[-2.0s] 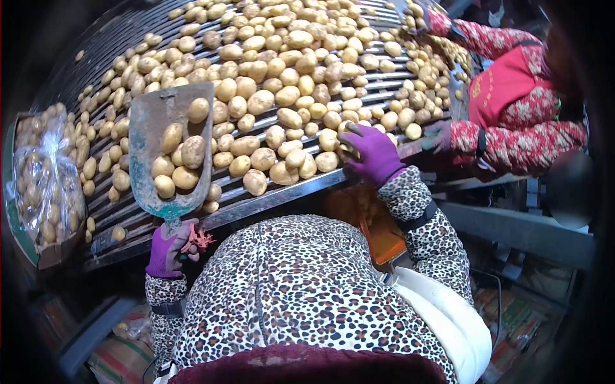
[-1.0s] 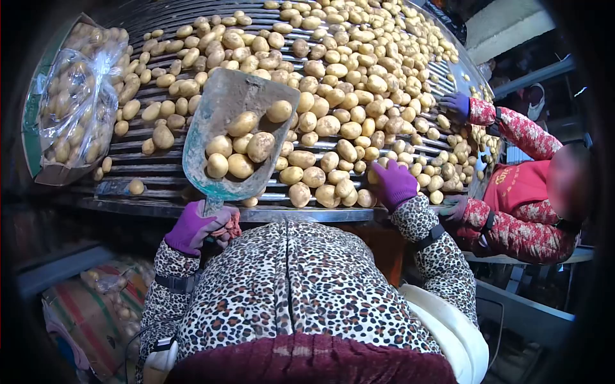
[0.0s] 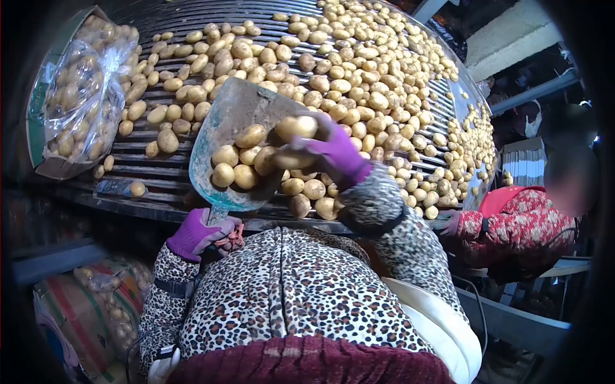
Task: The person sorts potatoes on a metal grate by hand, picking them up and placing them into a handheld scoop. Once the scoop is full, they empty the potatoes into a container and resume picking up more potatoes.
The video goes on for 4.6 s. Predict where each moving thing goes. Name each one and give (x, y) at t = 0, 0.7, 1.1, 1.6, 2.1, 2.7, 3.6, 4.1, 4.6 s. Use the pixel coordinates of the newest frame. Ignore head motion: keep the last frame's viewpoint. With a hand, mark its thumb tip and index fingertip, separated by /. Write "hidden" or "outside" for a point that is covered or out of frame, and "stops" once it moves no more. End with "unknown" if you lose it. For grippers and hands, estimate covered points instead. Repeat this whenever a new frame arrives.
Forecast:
pair of yellow potatoes: (295, 140) (239, 153) (238, 153) (239, 152) (240, 152) (237, 151) hidden hidden hidden
pair of yellow potatoes: hidden (390, 209) (380, 209) (373, 209) (390, 195) (310, 126) (267, 128) (272, 132) (278, 130)
right hand: (295, 140)/(295, 117) (406, 210)/(407, 203) (375, 213)/(388, 192) (366, 216)/(377, 202) (394, 184)/(385, 186) (306, 118)/(298, 106) (405, 207)/(406, 196) (386, 187)/(390, 174) (323, 147)/(323, 135)

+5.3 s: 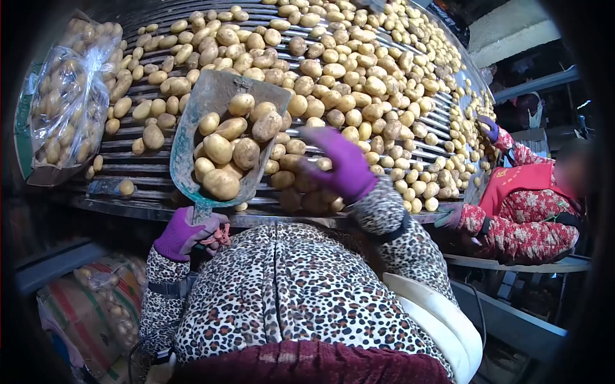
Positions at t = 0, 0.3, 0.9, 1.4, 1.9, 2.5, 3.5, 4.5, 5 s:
green metal scoop: (228, 140) (226, 141) (223, 140) (214, 134) (225, 139) (223, 139) (217, 140) stops
oval yellow potato: hidden (340, 138) (312, 134) (198, 146) (184, 173) stops
pair of yellow potatoes: hidden hidden hidden hidden hidden (349, 123) (299, 130) (225, 121) (223, 122)
pair of yellow potatoes: hidden hidden hidden hidden hidden hidden hidden (296, 110) (307, 119)
left hand: (218, 222)/(225, 223) (216, 220)/(223, 225) (215, 220)/(222, 223) (217, 220)/(217, 212) (216, 220)/(224, 221) stops
right hand: (301, 165)/(303, 131) (335, 149)/(341, 124) (335, 107)/(293, 118) (202, 163)/(191, 119) (360, 139)/(362, 113) (343, 127)/(353, 110) (286, 124)/(286, 102) (294, 126)/(289, 96) (318, 128)/(308, 105)

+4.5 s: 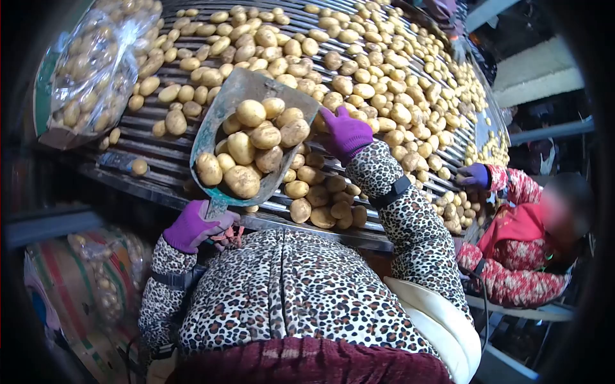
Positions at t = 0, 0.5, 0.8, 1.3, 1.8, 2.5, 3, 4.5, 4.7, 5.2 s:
pair of yellow potatoes: (325, 125) (333, 135) (325, 135) (298, 147) (216, 137) (216, 139) (216, 138) (216, 139) (216, 138) (221, 145)
oblong yellow potato: hidden hidden hidden hidden hidden (365, 130) (359, 127) (342, 154) stops
dark brown potato: hidden hidden hidden hidden hidden hidden hidden (335, 90) (262, 72) (238, 95)
right hand: (320, 139)/(321, 110) (342, 145)/(337, 122) (337, 139)/(324, 123) (289, 158)/(289, 115) (350, 160)/(348, 142) (367, 141)/(370, 123) (354, 131)/(353, 111) (330, 100)/(328, 77) (271, 88)/(252, 63) (396, 94)/(394, 71)

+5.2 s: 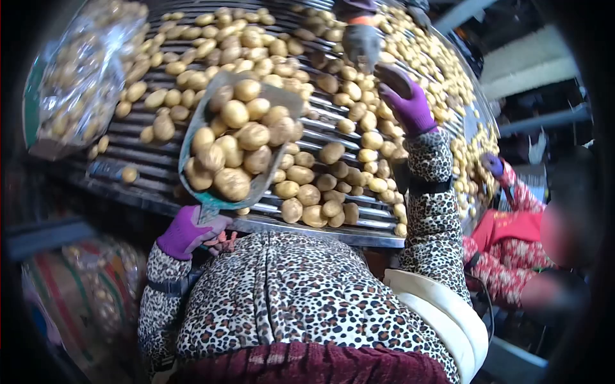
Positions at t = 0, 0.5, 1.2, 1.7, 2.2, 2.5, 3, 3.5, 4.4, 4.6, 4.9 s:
oval yellow potato: hidden (369, 140) (354, 146) (234, 152) (254, 139) stops
pair of large potatoes: hidden hidden hidden hidden hidden hidden (363, 122) (358, 136) (297, 93) (285, 114) (274, 141)
left hand: (222, 220)/(229, 224) (226, 227)/(230, 224) (227, 226)/(230, 228) (220, 226)/(222, 216) (228, 227)/(229, 228) (229, 233)/(231, 227) (224, 226)/(231, 225) stops
right hand: (380, 90)/(378, 67) (368, 144)/(374, 132) (374, 144)/(342, 124) (234, 166)/(225, 126) (309, 162)/(310, 131) (390, 172)/(402, 150) (366, 135)/(368, 109) (349, 132)/(355, 122) (300, 105)/(304, 69) (283, 143)/(287, 95) (267, 211)/(254, 167)

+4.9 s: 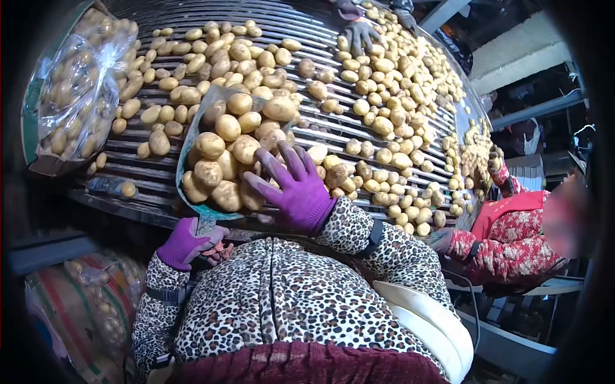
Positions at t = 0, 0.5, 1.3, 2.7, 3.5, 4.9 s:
long yellow potato: hidden hidden hidden (417, 146) (369, 121) (254, 125)
right hand: (263, 217)/(248, 175) (358, 117)/(356, 97) (314, 159)/(318, 122) (416, 141)/(423, 135) (361, 132)/(366, 111) (346, 165)/(351, 147)

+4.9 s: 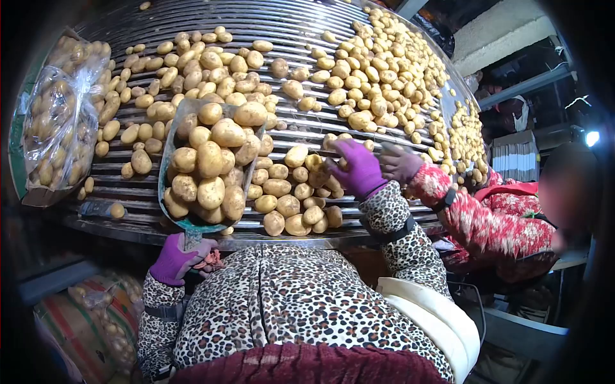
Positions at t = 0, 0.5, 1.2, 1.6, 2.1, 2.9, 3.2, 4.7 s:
green metal scoop: (210, 168) (206, 169) (194, 170) (195, 170) (202, 170) (212, 166) (215, 165) (407, 154)
dark brown potato: (186, 126) (185, 127) (175, 132) hidden hidden hidden hidden hidden
yellow-brown potato: hidden hidden (322, 102) (186, 125) hidden hidden hidden hidden
left hand: (208, 247)/(213, 244) (204, 246)/(210, 245) (200, 246)/(209, 246) (208, 245)/(213, 242) (220, 214)/(223, 208) (236, 238)/(231, 232) (227, 259)/(216, 245) (220, 188)/(217, 171)
right hand: (328, 163)/(331, 145) (318, 160)/(316, 144) (316, 103)/(316, 92) (188, 138)/(167, 121) (173, 155)/(155, 136) (215, 221)/(212, 227) (223, 217)/(214, 221) (400, 198)/(392, 205)

